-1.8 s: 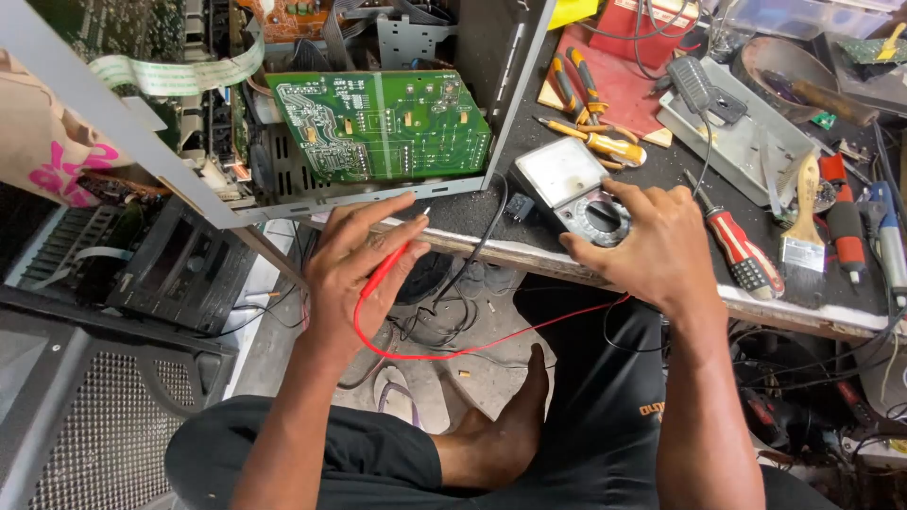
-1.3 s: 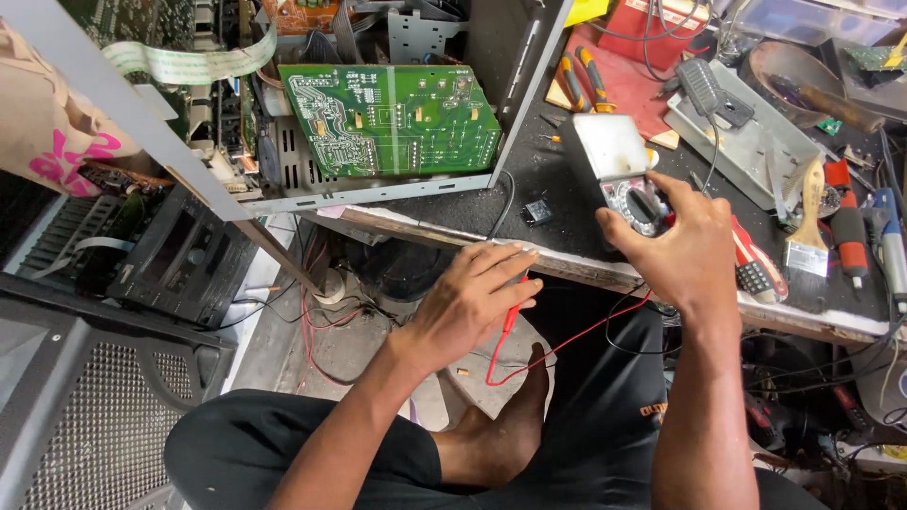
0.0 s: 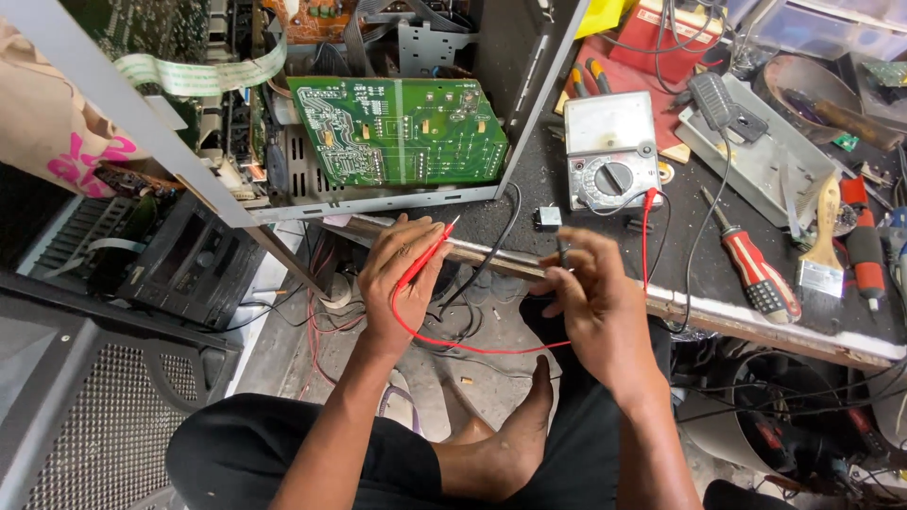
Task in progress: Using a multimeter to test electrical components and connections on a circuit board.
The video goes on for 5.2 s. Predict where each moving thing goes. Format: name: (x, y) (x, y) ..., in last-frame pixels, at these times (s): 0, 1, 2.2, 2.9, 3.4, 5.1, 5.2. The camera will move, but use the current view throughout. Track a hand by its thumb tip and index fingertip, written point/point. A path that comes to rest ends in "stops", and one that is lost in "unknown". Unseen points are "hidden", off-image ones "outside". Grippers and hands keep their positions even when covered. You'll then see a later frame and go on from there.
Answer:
red test probe: (425, 256) (417, 147) (414, 133) stops
black test probe: (563, 259) (499, 209) (497, 162) (496, 158) stops
left hand: (450, 247)/(447, 229) (462, 131)/(452, 117) (453, 114)/(451, 101) stops
right hand: (552, 274)/(559, 233) (487, 201)/(481, 185) (487, 158)/(490, 136) stops

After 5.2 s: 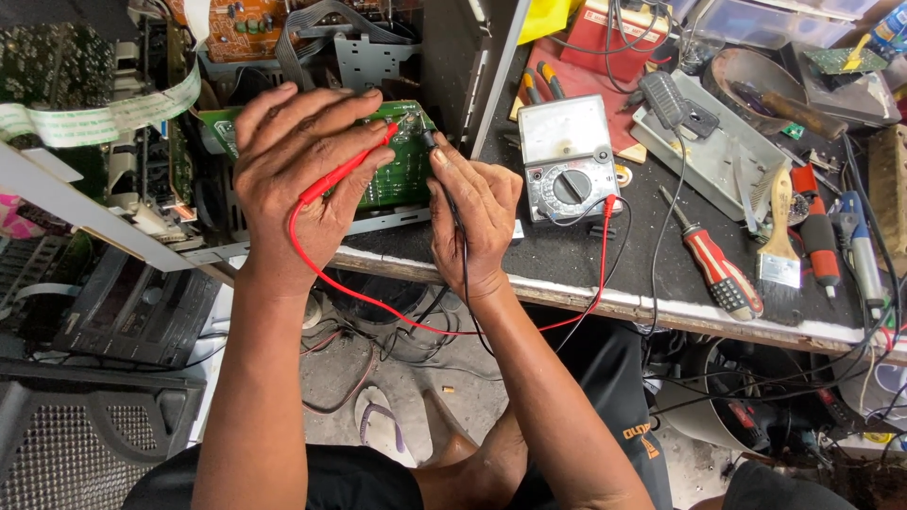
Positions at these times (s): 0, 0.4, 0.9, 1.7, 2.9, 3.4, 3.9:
black test probe: (444, 180) (449, 198) (444, 194) (445, 200) (451, 193) stops
right hand: (438, 180)/(431, 157) (442, 195)/(441, 174) (434, 191)/(434, 171) (433, 192)/(432, 171) (443, 191)/(442, 171) stops

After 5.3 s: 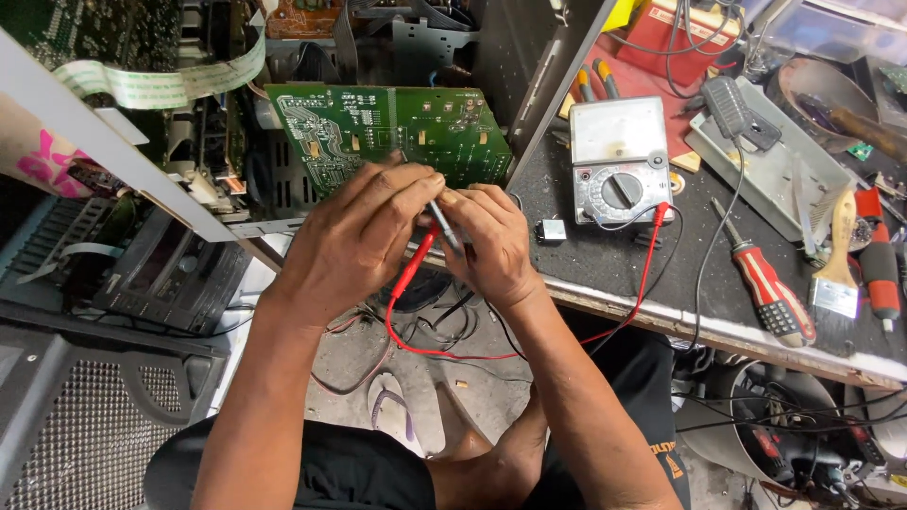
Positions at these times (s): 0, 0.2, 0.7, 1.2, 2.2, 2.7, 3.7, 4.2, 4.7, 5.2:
red test probe: (418, 258) (447, 230) (453, 263) (521, 317) (529, 267) (513, 212) (506, 189) stops
black test probe: (441, 221) (404, 221) (440, 206) (435, 200) (385, 178) (420, 155) (416, 153) stops
left hand: (419, 203)/(439, 179) (400, 196)/(413, 171) (413, 188)/(438, 162) (413, 178)/(425, 158) (426, 163)/(422, 139) (456, 150)/(456, 130) (451, 148)/(450, 131) stops
right hand: (447, 216)/(438, 200) (466, 204)/(454, 189) (467, 232)/(458, 222) (514, 372)/(498, 273) (517, 259)/(508, 242) (509, 218)/(510, 196) (499, 196)/(501, 168) stops

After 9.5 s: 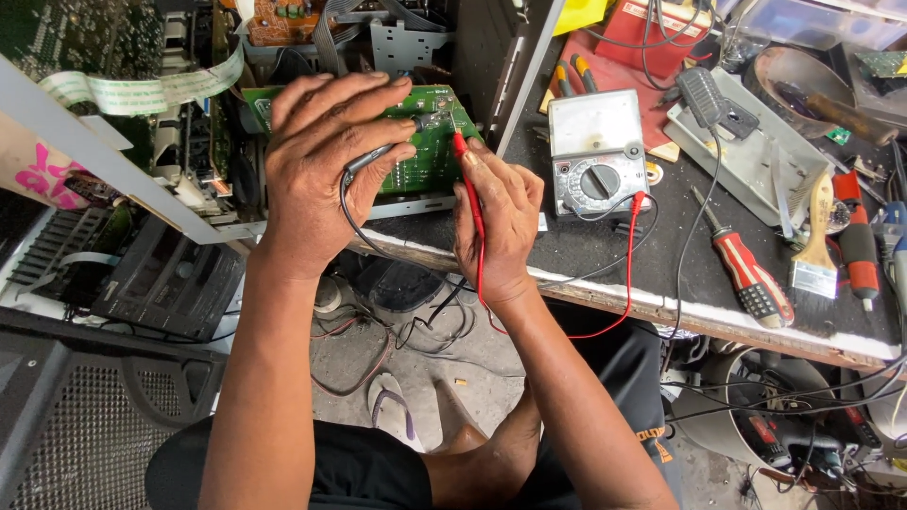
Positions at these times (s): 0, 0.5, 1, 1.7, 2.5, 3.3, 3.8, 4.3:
red test probe: (468, 178) (464, 182) (467, 179) (465, 179) (450, 202) (443, 217) (437, 215) (452, 203)
right hand: (465, 184)/(464, 157) (459, 189)/(460, 160) (462, 185)/(461, 157) (462, 184)/(460, 157) (447, 202)/(437, 183) (437, 214)/(429, 200) (433, 219)/(427, 200) (447, 208)/(442, 190)

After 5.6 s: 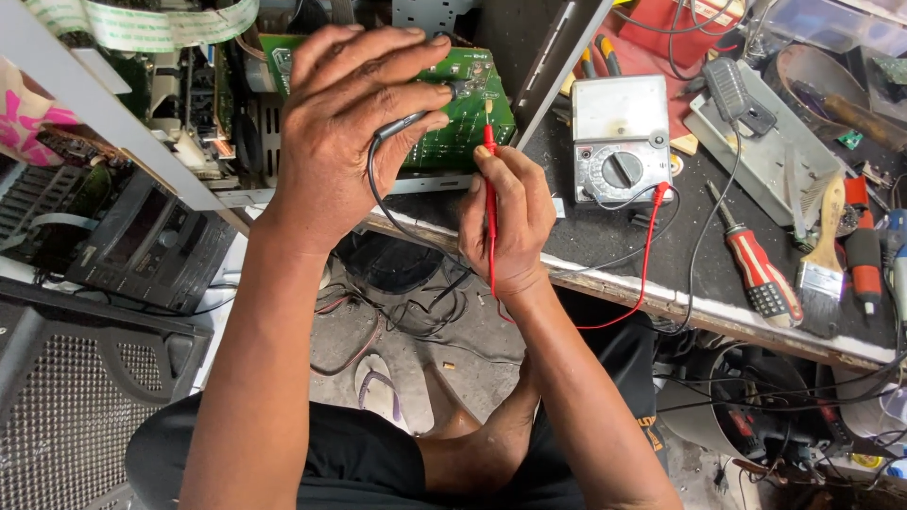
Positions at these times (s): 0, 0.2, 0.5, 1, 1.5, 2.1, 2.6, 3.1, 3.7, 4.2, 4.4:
red test probe: (490, 171) (486, 170) (491, 160) (487, 153) (488, 151) (461, 201) (476, 215) (505, 210) (505, 197) stops
right hand: (484, 179)/(482, 154) (480, 183)/(479, 152) (487, 175)/(485, 143) (480, 174)/(482, 138) (482, 174)/(484, 139) (459, 198)/(447, 183) (469, 204)/(462, 191) (497, 209)/(494, 188) (502, 206)/(500, 178) stops

